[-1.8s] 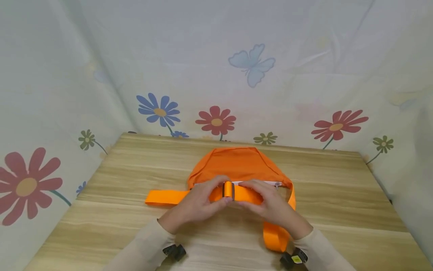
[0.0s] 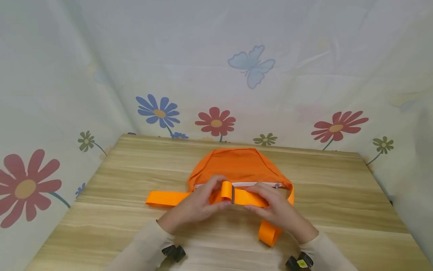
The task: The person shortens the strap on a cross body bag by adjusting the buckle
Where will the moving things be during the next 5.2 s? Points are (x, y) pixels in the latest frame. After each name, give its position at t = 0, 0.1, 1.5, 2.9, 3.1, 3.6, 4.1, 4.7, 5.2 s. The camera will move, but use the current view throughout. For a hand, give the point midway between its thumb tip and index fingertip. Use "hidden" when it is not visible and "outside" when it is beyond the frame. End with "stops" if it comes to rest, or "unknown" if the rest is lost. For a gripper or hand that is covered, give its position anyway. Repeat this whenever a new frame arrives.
left hand: (226, 191) (226, 192) (228, 202) (203, 199) (196, 197) (202, 195) (228, 195) (221, 194) (224, 192)

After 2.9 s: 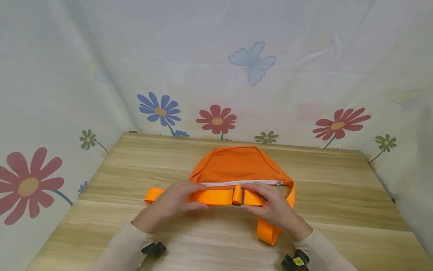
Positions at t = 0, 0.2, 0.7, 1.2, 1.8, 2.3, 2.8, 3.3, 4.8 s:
left hand: (204, 197) (197, 195) (203, 193) (229, 193) (222, 192) (225, 190) (227, 192) (221, 184) (223, 191)

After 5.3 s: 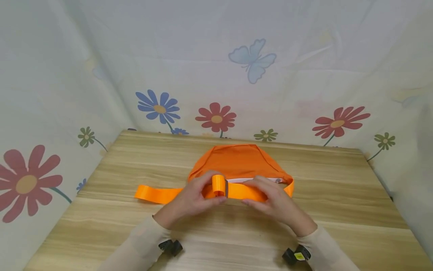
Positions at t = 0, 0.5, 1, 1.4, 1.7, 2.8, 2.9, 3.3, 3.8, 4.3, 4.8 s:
left hand: (221, 188) (223, 192) (226, 197) (226, 197) (225, 197) (224, 197) (223, 197) (213, 197) (195, 191) (195, 193) (231, 192)
right hand: (237, 193) (234, 194) (229, 195) (229, 195) (228, 194) (230, 195) (231, 195) (233, 194) (238, 191) (237, 190) (235, 190)

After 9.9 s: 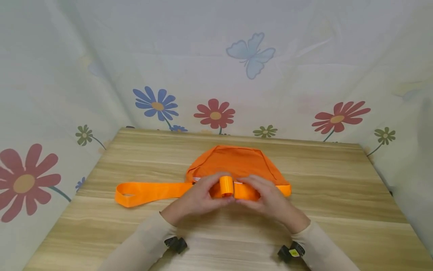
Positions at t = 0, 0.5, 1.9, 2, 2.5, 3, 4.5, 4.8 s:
left hand: (230, 189) (225, 185) (230, 193) (228, 194) (223, 191) (210, 191) (184, 188) (211, 189)

